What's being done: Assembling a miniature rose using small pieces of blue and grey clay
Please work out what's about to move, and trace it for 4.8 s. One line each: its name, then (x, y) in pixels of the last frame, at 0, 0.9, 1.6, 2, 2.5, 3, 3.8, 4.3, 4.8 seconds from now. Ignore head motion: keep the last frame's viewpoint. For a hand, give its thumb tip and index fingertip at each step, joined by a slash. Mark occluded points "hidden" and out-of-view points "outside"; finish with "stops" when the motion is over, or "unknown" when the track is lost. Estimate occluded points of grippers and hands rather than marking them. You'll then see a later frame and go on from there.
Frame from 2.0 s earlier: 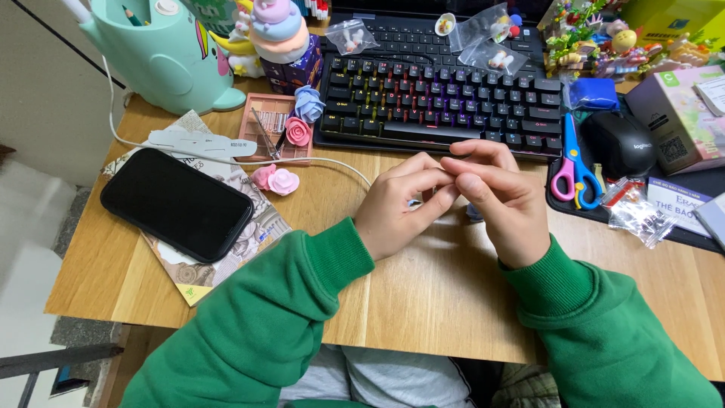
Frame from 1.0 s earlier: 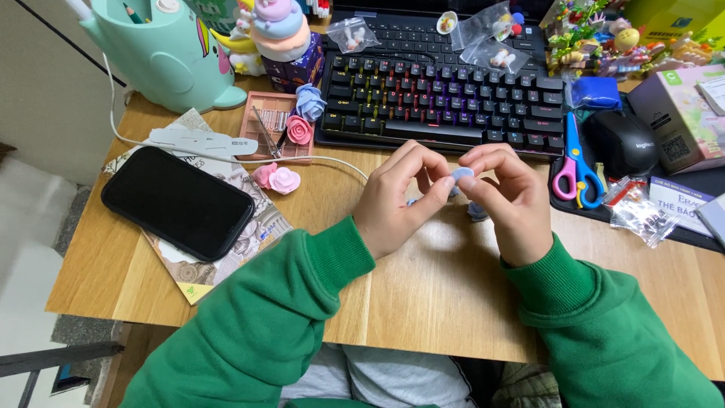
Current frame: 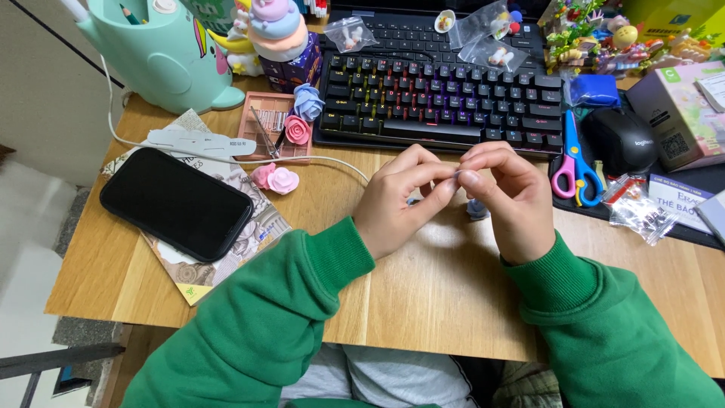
small blue clay rosebud: (454, 191) (454, 191) (454, 191) (454, 191) (454, 191) (454, 191) (454, 191) (451, 191) (470, 156)
flat blue clay petal: (457, 175) (455, 172) (456, 170) (453, 175) (462, 173) (468, 160) (482, 157) (466, 166) (495, 141)
left hand: (453, 183)/(461, 180) (451, 179)/(459, 182) (451, 178)/(456, 180) (458, 185)/(461, 180) (454, 185)/(459, 185) (457, 190)/(466, 173) (442, 210)/(455, 153) (442, 206)/(450, 152) (457, 186)/(453, 141)
right hand: (463, 173)/(465, 169) (461, 172)/(463, 163) (461, 172)/(464, 164) (463, 173)/(463, 170) (456, 175)/(457, 165) (470, 161)/(467, 159) (480, 161)/(472, 148) (451, 199)/(453, 178) (479, 163)/(473, 143)

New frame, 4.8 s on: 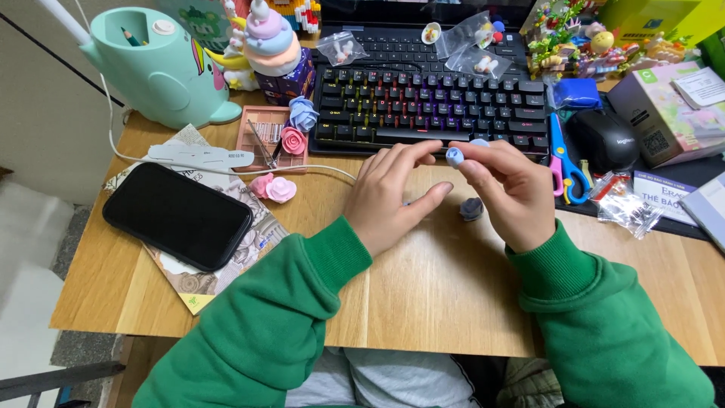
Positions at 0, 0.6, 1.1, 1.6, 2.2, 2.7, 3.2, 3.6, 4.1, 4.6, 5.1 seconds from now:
small blue clay rosebud: (454, 156) (447, 165) (448, 167) (451, 168) (451, 165) (441, 154) stops
flat blue clay petal: (479, 143) (479, 146) (483, 153) (487, 148) (475, 152) (483, 142) (485, 141) (483, 154) (482, 153) (470, 157) (470, 159)
left hand: (445, 187)/(439, 144) (445, 176)/(447, 154) (446, 176)/(450, 149) (443, 178)/(456, 145) (441, 174)/(451, 152) (429, 160)/(438, 141) (425, 154)/(433, 137) (427, 157)/(435, 139) (427, 157)/(434, 141) (433, 160)/(435, 143) (433, 161)/(434, 145)
right hand: (464, 164)/(459, 146) (456, 171)/(457, 140) (455, 173)/(457, 155) (453, 176)/(462, 156) (450, 176)/(454, 160) (476, 156)/(459, 150) (481, 157)/(461, 144) (479, 157)/(468, 138) (469, 158)/(477, 142) (473, 158)/(465, 157) (473, 160)/(468, 160)

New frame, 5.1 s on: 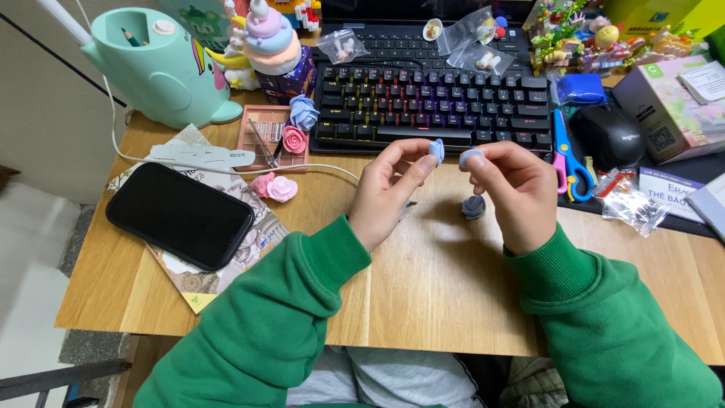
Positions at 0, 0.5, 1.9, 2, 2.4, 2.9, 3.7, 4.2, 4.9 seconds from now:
small blue clay rosebud: (436, 151) (430, 153) (439, 152) (441, 152) (444, 153) (443, 153) (447, 156) stops
flat blue clay petal: (470, 156) (481, 156) (457, 165) (456, 164) (455, 164) (456, 163) (458, 164) (456, 166) hidden
left hand: (433, 160)/(434, 143) (438, 165)/(425, 148) (432, 160)/(437, 143) (434, 162)/(437, 145) (436, 163)/(440, 148) (440, 163)/(440, 147) (446, 168)/(444, 152) (445, 167)/(444, 157) (441, 163)/(448, 162)
right hand: (473, 158)/(468, 157) (472, 156)/(475, 156) (456, 169)/(464, 159) (455, 170)/(462, 159) (452, 169)/(461, 159) (454, 168)/(464, 158) (454, 170)/(463, 161) (449, 173)/(463, 162) (440, 175)/(456, 162)

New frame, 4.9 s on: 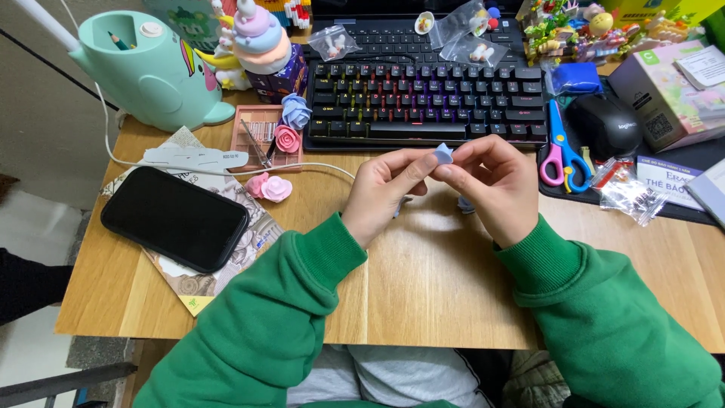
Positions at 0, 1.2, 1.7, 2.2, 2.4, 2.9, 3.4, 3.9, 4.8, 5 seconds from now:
small blue clay rosebud: (443, 153) (444, 169) (448, 167) (448, 164) (448, 162) (455, 165) (436, 167) (438, 153) stops
left hand: (434, 157)/(442, 156) (434, 157)/(462, 158) (433, 163)/(458, 174) (432, 167)/(452, 171) (435, 164)/(451, 173) (440, 169)/(452, 180) (416, 167)/(432, 141) (436, 161)/(440, 142) (435, 157)/(447, 141) (435, 158)/(445, 140)
right hand: (434, 170)/(450, 156) (436, 176)/(465, 141) (441, 177)/(451, 164) (435, 178)/(441, 160) (436, 175)/(443, 154) (441, 175)/(446, 159) (429, 177)/(442, 166) (439, 164)/(448, 145) (435, 166)/(452, 151) (441, 165)/(456, 155)

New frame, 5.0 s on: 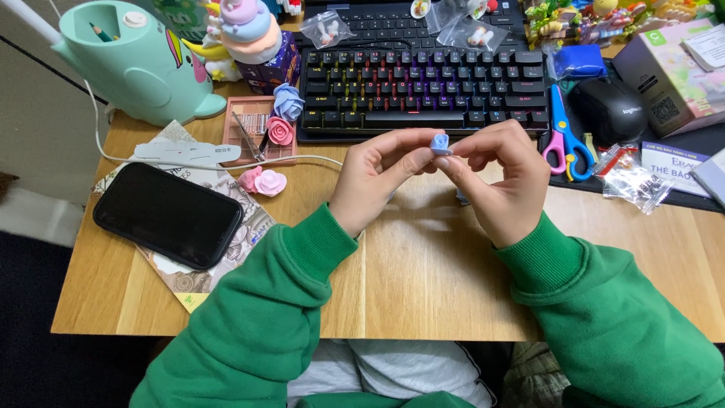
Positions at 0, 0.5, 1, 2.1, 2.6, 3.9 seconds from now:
small blue clay rosebud: (439, 144) (443, 143) (442, 144) (451, 140) (428, 167) hidden
left hand: (433, 150)/(443, 130) (435, 152)/(441, 129) (429, 149)/(440, 132) (425, 149)/(444, 128) (387, 203)/(391, 184) (433, 178)/(443, 154)
right hand: (440, 156)/(455, 146) (441, 153)/(455, 147) (438, 158)/(457, 141) (440, 154)/(449, 139) (428, 179)/(432, 165) (443, 158)/(444, 199)

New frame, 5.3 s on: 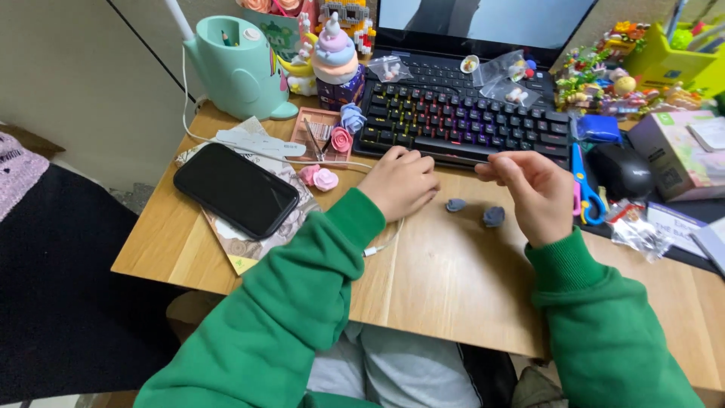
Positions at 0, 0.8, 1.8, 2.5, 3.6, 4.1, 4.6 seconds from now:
left hand: (435, 190)/(428, 186) (429, 184)/(438, 164) (464, 153)/(473, 140) (473, 158)/(478, 146) (472, 155)/(475, 144) (473, 159)/(476, 146) (474, 152)/(481, 139)
right hand: (496, 159)/(488, 156) (464, 162)/(474, 153) (467, 156)/(472, 150) (476, 159)/(463, 164) (476, 161)/(466, 170) (480, 155)/(461, 168) (482, 154)/(462, 167)

